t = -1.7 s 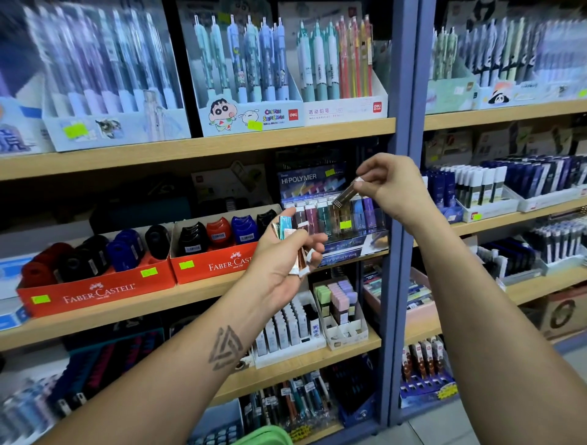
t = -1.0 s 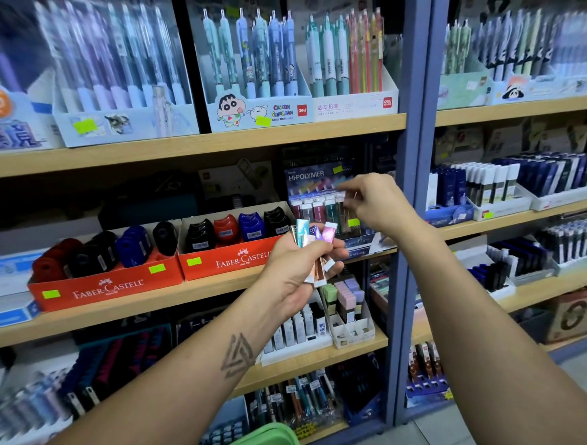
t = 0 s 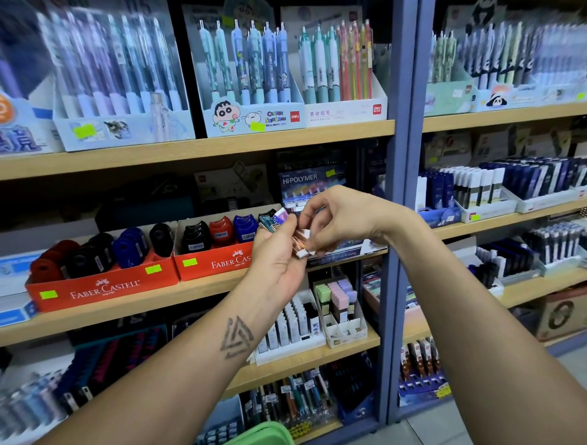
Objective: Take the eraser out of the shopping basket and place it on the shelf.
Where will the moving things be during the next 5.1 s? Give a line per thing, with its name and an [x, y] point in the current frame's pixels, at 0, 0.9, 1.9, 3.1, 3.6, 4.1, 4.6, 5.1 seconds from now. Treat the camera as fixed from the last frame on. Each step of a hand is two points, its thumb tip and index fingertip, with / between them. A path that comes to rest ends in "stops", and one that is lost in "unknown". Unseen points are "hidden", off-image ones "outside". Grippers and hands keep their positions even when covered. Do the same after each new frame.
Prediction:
bronze slim eraser: [301, 242] [341, 202] hidden hidden hidden hidden hidden hidden
bronze slim eraser: hidden hidden hidden [302, 247] [355, 193] [342, 203] [342, 212] hidden
teal slim eraser: [269, 223] [285, 234] [286, 232] hidden [310, 244] [319, 246] [321, 247] [316, 205]
purple slim eraser: [279, 218] hidden hidden hidden hidden [303, 241] [306, 240] [303, 235]
bronze slim eraser: hidden hidden hidden hidden hidden [290, 242] [294, 242] [285, 229]
left hand: [298, 219]/[295, 219] [319, 232]/[312, 235] [306, 221]/[308, 231] [313, 236]/[317, 230] [311, 239]/[313, 239] [320, 245]/[317, 242] [321, 245]/[326, 242] [310, 224]/[319, 221]
right hand: [313, 247]/[307, 232] [349, 190]/[347, 184] [338, 194]/[332, 188] [307, 239]/[305, 230] [345, 192]/[347, 185] [344, 197]/[331, 183] [339, 205]/[330, 199] [316, 188]/[321, 189]

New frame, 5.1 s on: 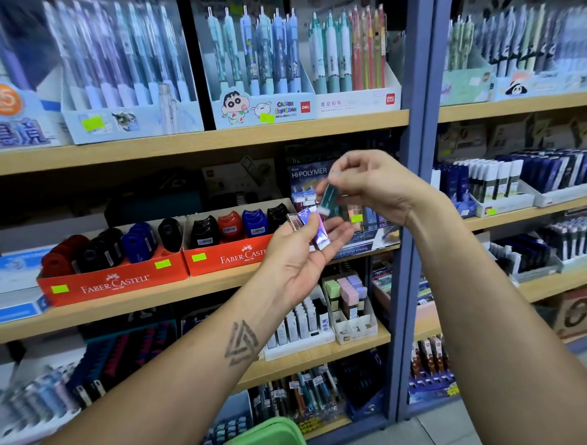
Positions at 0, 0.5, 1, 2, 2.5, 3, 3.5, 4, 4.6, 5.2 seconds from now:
teal slim eraser: [327, 198] [341, 197] [336, 204] hidden hidden hidden hidden hidden hidden hidden
purple slim eraser: [315, 229] [320, 239] [319, 242] [324, 186] [353, 185] [378, 190] [375, 187] [388, 184] [352, 205] [352, 210]
magenta slim eraser: hidden hidden hidden [300, 221] [308, 208] [352, 226] [344, 232] [352, 234] [337, 223] [333, 219]
bronze slim eraser: [295, 223] [301, 231] [299, 237] [288, 222] [297, 210] [334, 219] [325, 224] [332, 228] [320, 222] [320, 226]
left hand: [322, 218]/[331, 215] [325, 228]/[332, 233] [329, 234]/[329, 236] [317, 216]/[321, 219] [333, 215]/[336, 217] [357, 224]/[356, 224] [349, 228]/[352, 228] [357, 230]/[357, 228] [348, 222]/[355, 219] [358, 232]/[350, 227]
right hand: [328, 180]/[333, 182] [343, 193]/[335, 189] [347, 198]/[322, 183] [323, 186]/[319, 178] [363, 175]/[359, 171] [386, 176]/[380, 173] [389, 170]/[387, 170] [394, 167]/[391, 167] [359, 191]/[353, 185] [362, 199]/[351, 193]

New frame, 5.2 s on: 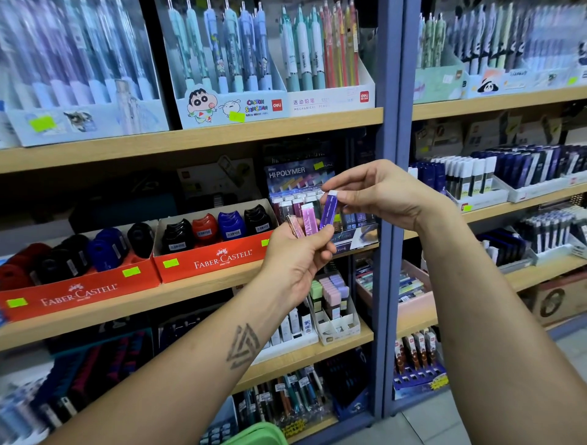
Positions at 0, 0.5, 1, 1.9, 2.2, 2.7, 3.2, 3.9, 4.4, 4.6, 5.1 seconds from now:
purple slim eraser: [328, 210] [365, 185] [365, 202] [359, 204] [359, 204] [359, 204] [359, 204] [359, 204] hidden hidden hidden
magenta slim eraser: [309, 219] [320, 224] [328, 235] [334, 176] [305, 200] hidden hidden hidden hidden hidden hidden
bronze slim eraser: [295, 227] [304, 231] [310, 234] [311, 251] [298, 242] [299, 227] [307, 191] [344, 189] [331, 202] [331, 208] hidden
left hand: [334, 232]/[326, 227] [331, 231]/[329, 232] [335, 243]/[337, 238] [309, 237]/[316, 240] [308, 236]/[317, 235] [303, 226]/[306, 219] [317, 200]/[314, 194] [321, 254]/[330, 214] [318, 256]/[330, 234] [308, 259]/[323, 241] [190, 410]/[201, 412]
right hand: [337, 198]/[326, 192] [366, 164]/[369, 161] [374, 182]/[363, 186] [346, 165]/[344, 161] [312, 186]/[311, 183] [295, 179]/[295, 187] [323, 191]/[321, 177] [352, 170]/[351, 163] [339, 195]/[331, 184] [356, 177]/[338, 168] [220, 376]/[207, 384]

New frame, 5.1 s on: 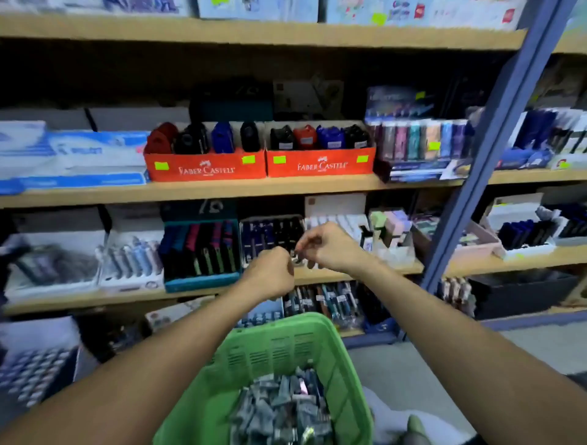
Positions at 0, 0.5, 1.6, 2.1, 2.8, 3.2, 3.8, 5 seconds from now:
left hand: [280, 283]/[286, 288] [252, 406]/[256, 399] outside [260, 441]/[263, 443] outside outside outside outside
right hand: [306, 264]/[297, 267] [294, 398]/[295, 393] outside [271, 431]/[272, 430] outside outside outside [264, 444]/[265, 444]

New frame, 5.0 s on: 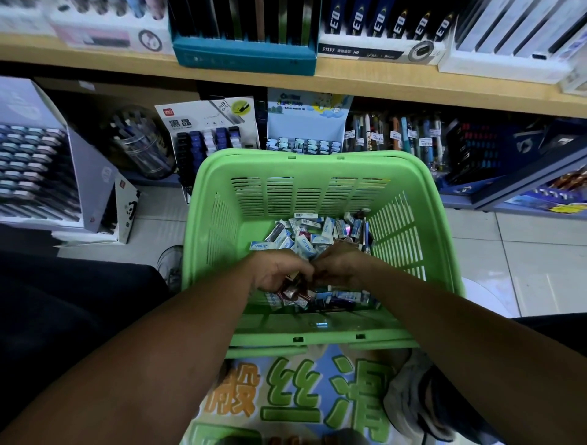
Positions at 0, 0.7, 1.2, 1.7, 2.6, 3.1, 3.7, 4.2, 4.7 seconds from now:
bunch of slim erasers: [293, 290] [265, 282] [264, 281] [288, 274] [280, 290] [281, 290] [282, 291] [282, 289] [270, 270]
left hand: [308, 285]/[308, 282] [270, 282]/[276, 277] [272, 275]/[277, 270] [298, 265]/[295, 265] [294, 285]/[297, 280] [294, 283]/[295, 277] [298, 286]/[298, 277] [298, 286]/[297, 277] [285, 261]/[286, 255]
right hand: [309, 275]/[309, 273] [307, 304]/[302, 283] [305, 291]/[296, 280] [295, 283]/[294, 282] [327, 302]/[320, 295] [338, 298]/[328, 292] [338, 307]/[339, 306] [319, 305]/[324, 303] [318, 288]/[325, 295]

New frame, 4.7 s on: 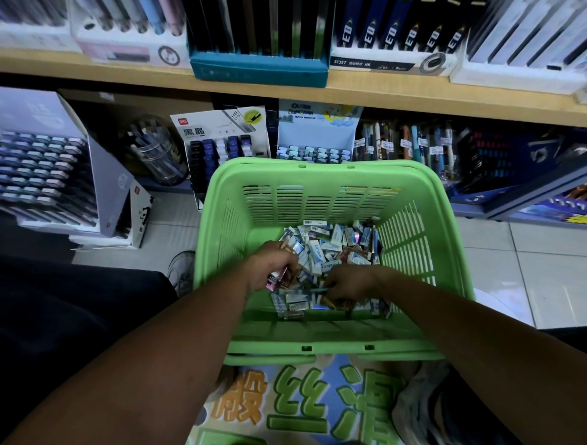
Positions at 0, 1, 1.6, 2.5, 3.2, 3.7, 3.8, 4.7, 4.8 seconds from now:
teal slim eraser: [317, 291] [367, 154] outside hidden hidden hidden hidden hidden hidden
bunch of slim erasers: [279, 276] [340, 179] outside hidden hidden hidden hidden hidden hidden
left hand: [294, 268]/[295, 262] [366, 172]/[352, 153] outside unknown
right hand: [327, 296]/[334, 303] [367, 176]/[358, 181] outside unknown

